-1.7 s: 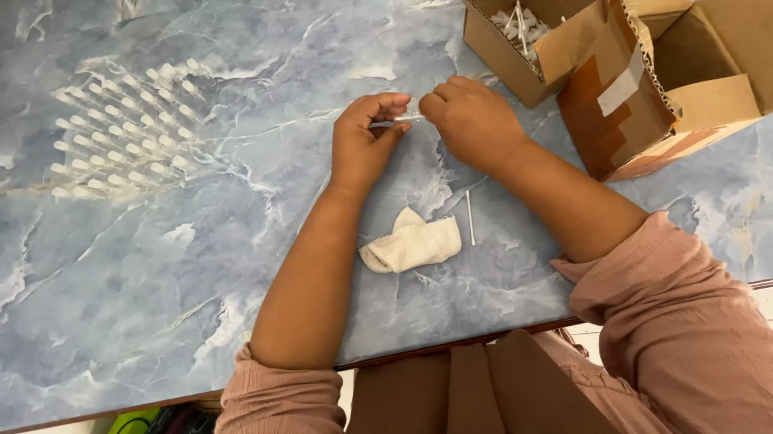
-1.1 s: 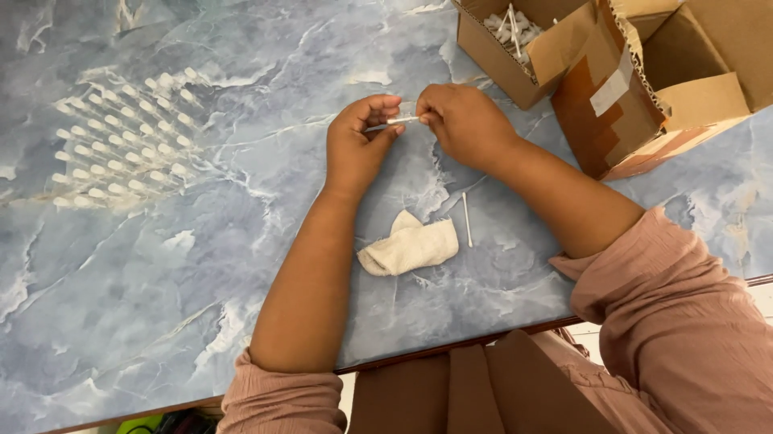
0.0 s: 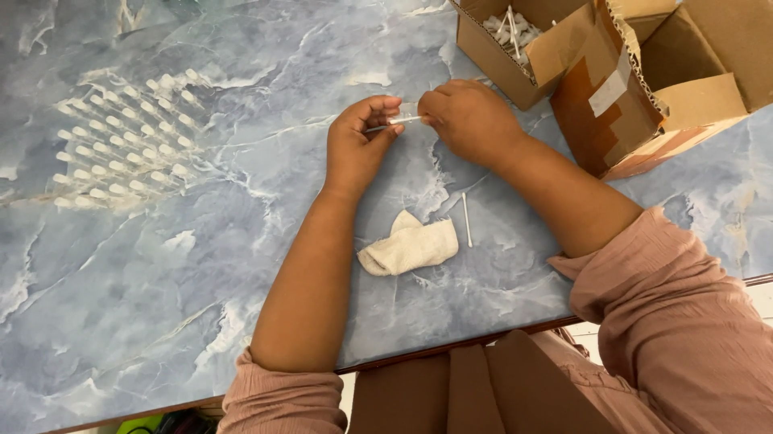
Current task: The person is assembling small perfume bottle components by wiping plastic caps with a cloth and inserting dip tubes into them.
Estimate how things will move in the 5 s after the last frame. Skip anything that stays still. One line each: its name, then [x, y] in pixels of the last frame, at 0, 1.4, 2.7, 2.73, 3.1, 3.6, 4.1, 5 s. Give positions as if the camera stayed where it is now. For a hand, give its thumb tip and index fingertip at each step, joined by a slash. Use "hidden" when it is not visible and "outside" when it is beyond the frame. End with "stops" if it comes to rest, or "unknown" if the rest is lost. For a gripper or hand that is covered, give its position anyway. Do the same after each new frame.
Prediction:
small clear glass vial: [383, 124] [376, 111] [395, 124] [395, 124] [400, 123] [400, 121] [405, 118] [398, 106]
white cotton swab: [407, 119] [398, 226] [394, 219] stops
left hand: [399, 128]/[399, 102] [387, 111]/[381, 95] [402, 130]/[399, 108] [400, 129]/[397, 107] [402, 132]/[397, 116] [403, 135]/[396, 115] [412, 137]/[394, 100] [385, 105]/[386, 79]
right hand: [427, 118]/[430, 115] [411, 222]/[409, 219] [413, 130]/[402, 111] [413, 131]/[401, 111] [412, 133]/[397, 114] [412, 133]/[399, 112] [419, 128]/[403, 105] [422, 112]/[414, 104]

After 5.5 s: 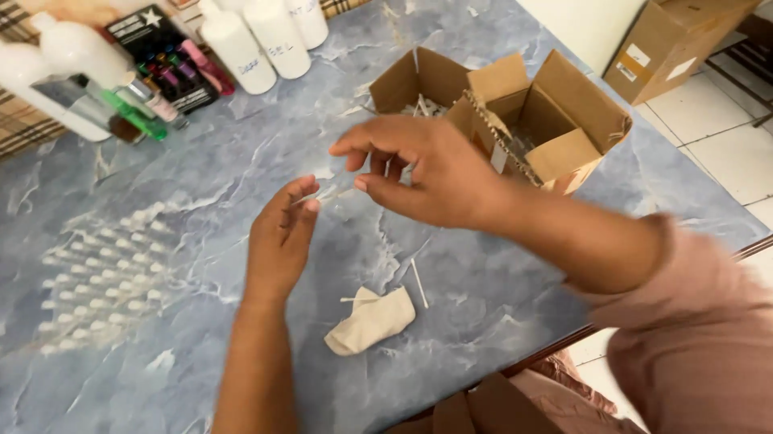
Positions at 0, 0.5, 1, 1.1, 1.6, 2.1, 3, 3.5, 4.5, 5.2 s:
small white plastic cap: hidden hidden hidden hidden hidden hidden [338, 241] [331, 244] [325, 250] [330, 257]
cream wiping cloth: [371, 321] [371, 321] [371, 321] [371, 321] [371, 321] [371, 321] [371, 321] [371, 321] [362, 235] [369, 238]
left hand: [313, 203]/[313, 180] [382, 94]/[381, 108] [407, 115]/[412, 120] [407, 116]/[405, 119] [399, 115]/[407, 119] [372, 85]/[386, 78] [337, 252]/[336, 232] [333, 254]/[333, 233] [332, 252]/[322, 243] [340, 260]/[332, 248]
right hand: [356, 178]/[338, 154] [420, 64]/[427, 73] [433, 90]/[435, 95] [431, 96]/[434, 98] [424, 103]/[424, 110] [401, 85]/[394, 74] [346, 250]/[332, 231] [361, 238]/[351, 227] [347, 244]/[339, 222] [353, 249]/[347, 232]

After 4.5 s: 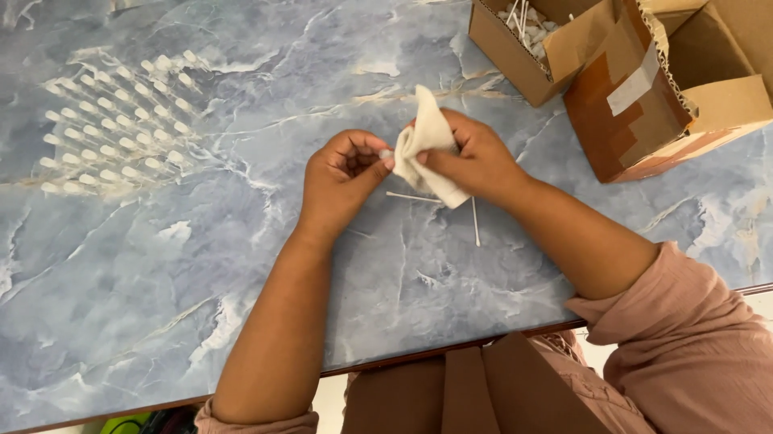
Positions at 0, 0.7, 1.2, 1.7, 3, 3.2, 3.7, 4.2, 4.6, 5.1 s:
small white plastic cap: [386, 157] [396, 165] [397, 167] [374, 138] [383, 143] [385, 146] [388, 150] [393, 160] stops
white cotton swab: [413, 198] [413, 198] [413, 198] [413, 198] [395, 214] [398, 204] [400, 190] [407, 157] stops
cream wiping cloth: [429, 151] [435, 157] [433, 164] [428, 173] [406, 267] stops
left hand: [395, 161]/[386, 147] [406, 172]/[402, 154] [411, 177]/[402, 160] [380, 144]/[379, 128] [384, 151]/[383, 134] [389, 154]/[388, 136] [390, 156]/[394, 140] [399, 167]/[405, 150] [399, 166]/[403, 151] [394, 163]/[399, 149]
right hand: [416, 156]/[411, 127] [418, 164]/[414, 143] [416, 174]/[408, 152] [413, 188]/[408, 171] [405, 213]/[410, 207] [406, 198]/[411, 191] [407, 189]/[413, 186] [416, 154]/[423, 154] [415, 154]/[424, 156] [424, 157]/[428, 160]

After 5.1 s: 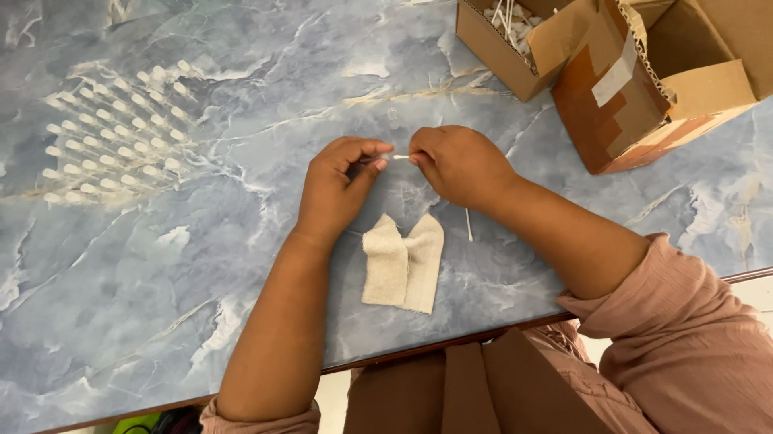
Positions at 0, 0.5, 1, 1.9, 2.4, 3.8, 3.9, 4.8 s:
small clear glass vial: hidden hidden [394, 115] [401, 116] [404, 112] [391, 95] stops
small white plastic cap: [382, 157] [366, 137] [375, 88] [387, 96] [392, 98] [379, 83] [378, 83] [394, 76]
white cotton swab: [402, 157] [412, 199] stops
left hand: [386, 162]/[389, 147] [369, 145]/[363, 131] [378, 94]/[370, 80] [390, 103]/[384, 92] [399, 105]/[388, 94] [390, 106]/[377, 81] stops
right hand: [416, 155]/[420, 157] [402, 160]/[397, 139] [402, 133]/[397, 93] [393, 122]/[392, 112] [393, 115]/[397, 112] [399, 113]/[390, 65] [399, 113]/[392, 67] [406, 107]/[396, 56]

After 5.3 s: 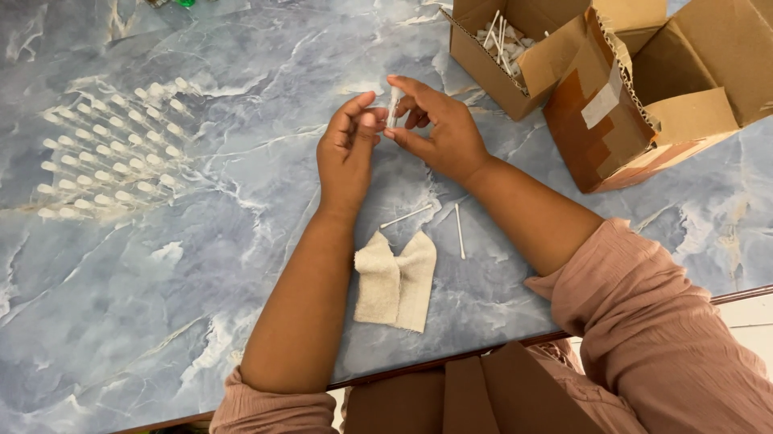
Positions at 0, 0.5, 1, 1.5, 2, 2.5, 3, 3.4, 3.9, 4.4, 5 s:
small clear glass vial: [393, 115] [393, 118] [395, 124] [357, 107] [92, 237] [75, 254] [70, 252] stops
small white plastic cap: [396, 93] [392, 101] [390, 109] [351, 91] [71, 231] [56, 249] [47, 245] stops
left hand: [370, 117]/[373, 97] [378, 122]/[377, 99] [387, 127]/[383, 112] [356, 109]/[351, 97] [83, 249]/[70, 239] [62, 256]/[49, 250] [67, 259]/[46, 246] stops
right hand: [388, 133]/[392, 80] [395, 132]/[384, 88] [398, 134]/[378, 92] [354, 112]/[340, 79] [119, 233]/[78, 224] [98, 258]/[58, 234] [96, 264]/[52, 235] [95, 264]/[60, 234] stops

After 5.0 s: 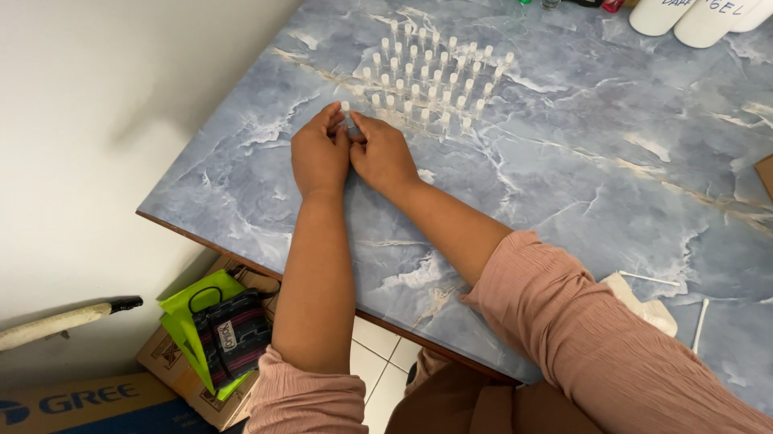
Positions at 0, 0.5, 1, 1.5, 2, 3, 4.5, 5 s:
left hand: [343, 131]/[338, 107] [338, 131]/[334, 106] [309, 124]/[318, 103] [346, 133]/[367, 134] [684, 203]/[709, 168] [695, 214]/[725, 185] outside outside
right hand: [357, 145]/[352, 110] [357, 145]/[352, 110] [359, 159]/[347, 147] [611, 219]/[600, 206] [669, 206]/[669, 194] [679, 212]/[684, 204] outside outside

